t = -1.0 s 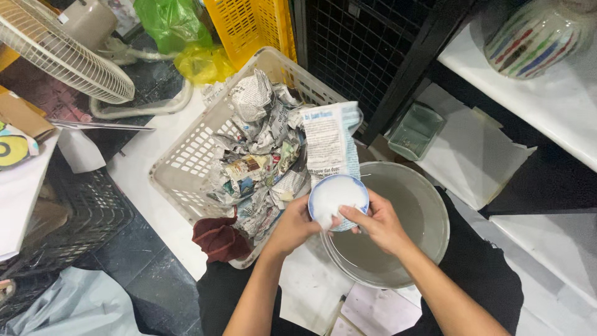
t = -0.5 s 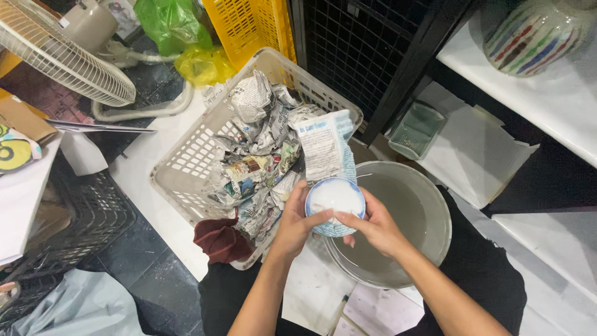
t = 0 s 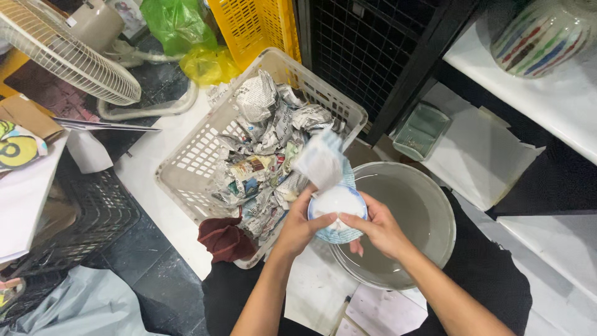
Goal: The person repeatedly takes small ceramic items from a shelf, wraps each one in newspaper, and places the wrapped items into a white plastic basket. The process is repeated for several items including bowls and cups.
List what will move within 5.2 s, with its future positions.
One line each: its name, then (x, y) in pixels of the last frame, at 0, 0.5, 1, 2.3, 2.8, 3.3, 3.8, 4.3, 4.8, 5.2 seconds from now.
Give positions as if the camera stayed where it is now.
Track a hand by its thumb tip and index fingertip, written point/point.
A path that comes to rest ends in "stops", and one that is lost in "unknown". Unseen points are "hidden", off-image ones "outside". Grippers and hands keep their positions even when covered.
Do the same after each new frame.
small white ceramic bowl with blue rim: (337, 209) (342, 216) (343, 223) hidden hidden hidden hidden hidden hidden hidden
newspaper strip with light blue edge: (326, 168) (336, 205) (346, 214) (357, 222) (351, 219) stops
left hand: (336, 217)/(328, 182) (336, 222)/(338, 190) (335, 224)/(343, 213) (360, 243)/(357, 228) (327, 209)/(337, 213) (329, 199)/(328, 202) (340, 204)/(336, 201) (339, 203)/(343, 202) (330, 195)/(347, 199) (334, 200)/(338, 193)
right hand: (344, 216)/(339, 199) (345, 221)/(342, 201) (349, 223)/(345, 198) (376, 193)/(346, 202) (370, 200)/(362, 211) (370, 194)/(365, 191) (372, 189)/(361, 202) (373, 190)/(357, 200) (366, 196)/(357, 207) (366, 194)/(364, 190)

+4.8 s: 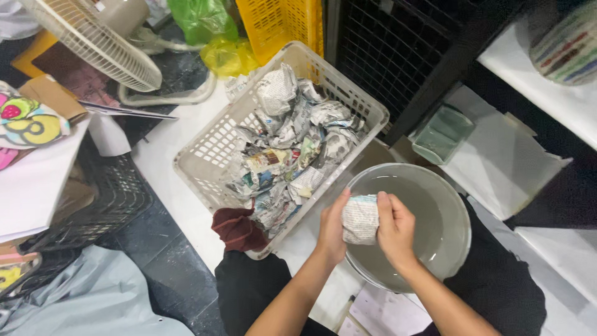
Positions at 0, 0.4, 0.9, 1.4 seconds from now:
left hand: (345, 193)/(361, 198) (349, 197)/(353, 191) (348, 199)/(349, 197) (337, 196)/(339, 208)
right hand: (382, 196)/(372, 206) (382, 194)/(379, 190) (381, 195)/(375, 198) (378, 199)/(372, 202)

